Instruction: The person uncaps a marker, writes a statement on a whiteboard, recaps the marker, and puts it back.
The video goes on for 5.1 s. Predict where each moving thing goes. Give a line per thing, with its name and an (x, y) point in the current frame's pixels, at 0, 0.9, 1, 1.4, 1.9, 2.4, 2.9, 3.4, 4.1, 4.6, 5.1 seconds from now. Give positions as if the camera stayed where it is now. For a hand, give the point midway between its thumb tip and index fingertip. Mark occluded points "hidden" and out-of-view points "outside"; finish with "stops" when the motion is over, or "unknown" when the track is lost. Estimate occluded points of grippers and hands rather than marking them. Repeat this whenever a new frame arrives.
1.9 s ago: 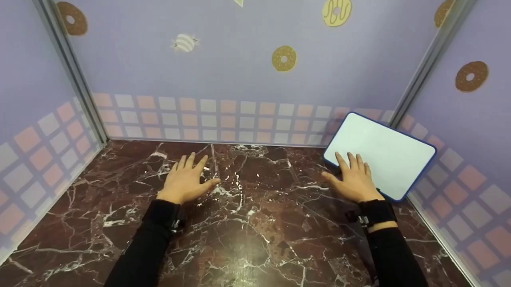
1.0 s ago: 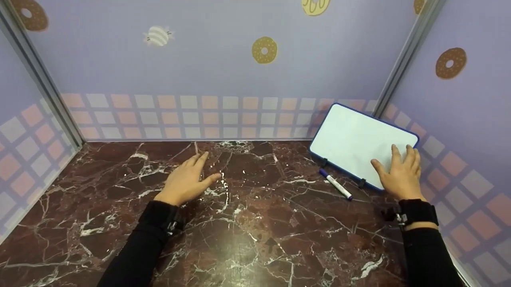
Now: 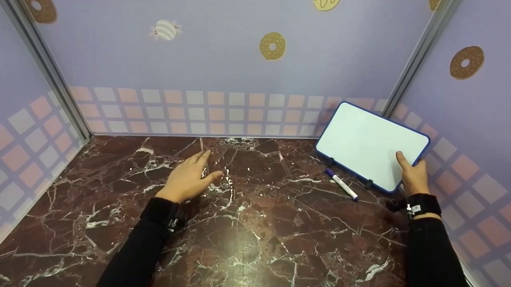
blue-framed whiteboard: (371, 146) (372, 145) (372, 145) (371, 145) (367, 143) (358, 140) (344, 134) (315, 133) (277, 140) (253, 146) (241, 151)
left hand: (212, 157) (224, 155) (226, 155) (231, 155) (227, 156) (222, 156) (220, 156) (213, 155) (199, 150) (190, 147) (186, 146)
right hand: (406, 151) (390, 158) (389, 159) (387, 160) (382, 157) (380, 151) (361, 144) (335, 140) (298, 143) (276, 147) (265, 151)

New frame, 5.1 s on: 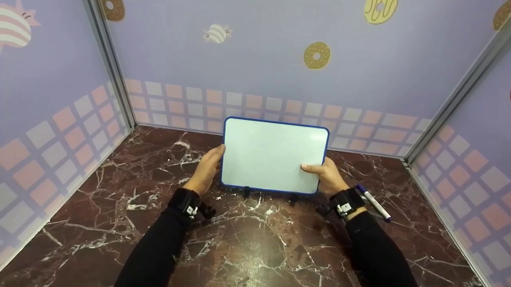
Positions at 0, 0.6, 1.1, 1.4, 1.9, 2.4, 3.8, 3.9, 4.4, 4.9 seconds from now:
blue-framed whiteboard: (275, 155) (274, 159) (277, 162) (277, 165) (279, 168) (281, 171) (283, 178) stops
left hand: (223, 144) (224, 145) (233, 151) (234, 154) (237, 156) (239, 160) (242, 168) (242, 168) (242, 169) (240, 158)
right hand: (298, 159) (298, 162) (301, 165) (301, 167) (303, 170) (305, 174) (309, 181) (309, 181) (311, 182) (323, 171)

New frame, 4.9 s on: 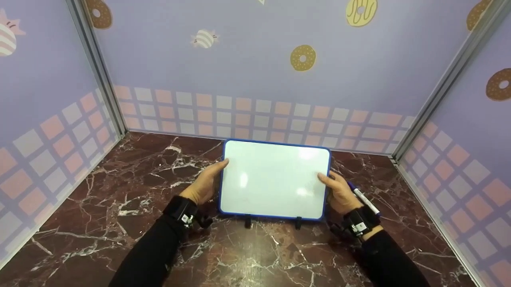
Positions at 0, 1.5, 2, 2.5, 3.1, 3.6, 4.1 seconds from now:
white marker with blue end: (365, 199) (364, 199) (362, 195) (354, 172) (340, 172) (318, 178) (306, 180)
blue marker cap: (350, 185) (351, 186) (350, 182) (347, 155) (332, 148) (307, 156) (291, 160)
left hand: (231, 160) (221, 157) (222, 159) (222, 159) (220, 158) (209, 148) (221, 146)
right hand: (312, 170) (355, 197) (356, 194) (348, 167) (333, 162) (312, 170) (297, 175)

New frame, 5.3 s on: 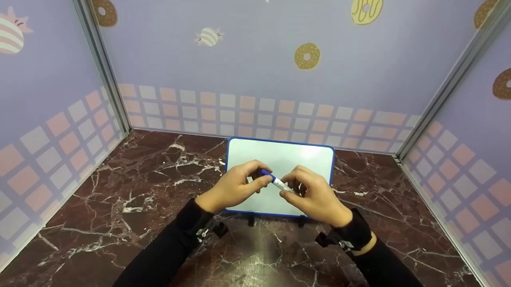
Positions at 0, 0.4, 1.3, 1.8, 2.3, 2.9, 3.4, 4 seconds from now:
white marker with blue end: (286, 188) (286, 191) (284, 193) (285, 195) (305, 183) stops
blue marker cap: (267, 175) (265, 180) (263, 183) (264, 185) (218, 156) (231, 161) (220, 154) (203, 158)
left hand: (269, 174) (269, 180) (259, 178) (259, 179) (216, 151) (226, 154) (225, 153) (208, 157)
right hand: (278, 185) (276, 187) (271, 191) (271, 192) (294, 184) stops

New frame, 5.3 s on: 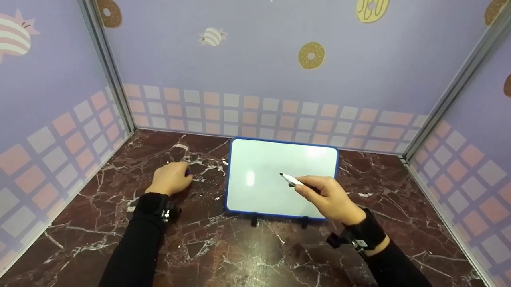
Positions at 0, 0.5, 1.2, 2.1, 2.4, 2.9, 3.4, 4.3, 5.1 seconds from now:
white marker with blue end: (300, 184) (301, 184) (299, 185) (294, 192) (290, 196) (289, 197) (292, 188) (297, 189) (302, 192)
left hand: (187, 173) (188, 161) (215, 143) (272, 180) (277, 191) (274, 193) (271, 185) (276, 189) (279, 192)
right hand: (291, 184) (291, 184) (289, 185) (283, 190) (280, 196) (279, 198) (289, 186) (289, 187) (285, 190)

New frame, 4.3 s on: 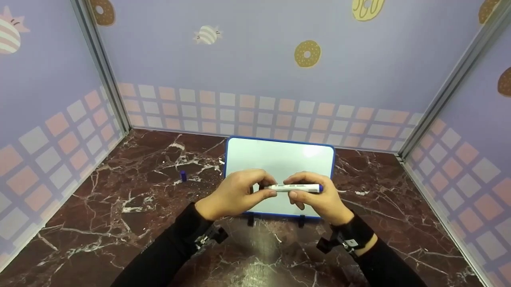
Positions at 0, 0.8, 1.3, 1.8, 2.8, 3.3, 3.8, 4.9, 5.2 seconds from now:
white marker with blue end: (294, 188) (298, 191) (298, 190) (302, 186) (303, 184) (302, 184) (301, 184) (276, 175) (271, 172)
left hand: (273, 188) (275, 191) (274, 191) (242, 150) (236, 159) (234, 162) (239, 165) (236, 162) (233, 161)
right hand: (286, 186) (281, 189) (284, 189) (288, 183) (289, 182) (289, 181) (288, 181) (264, 171) (259, 168)

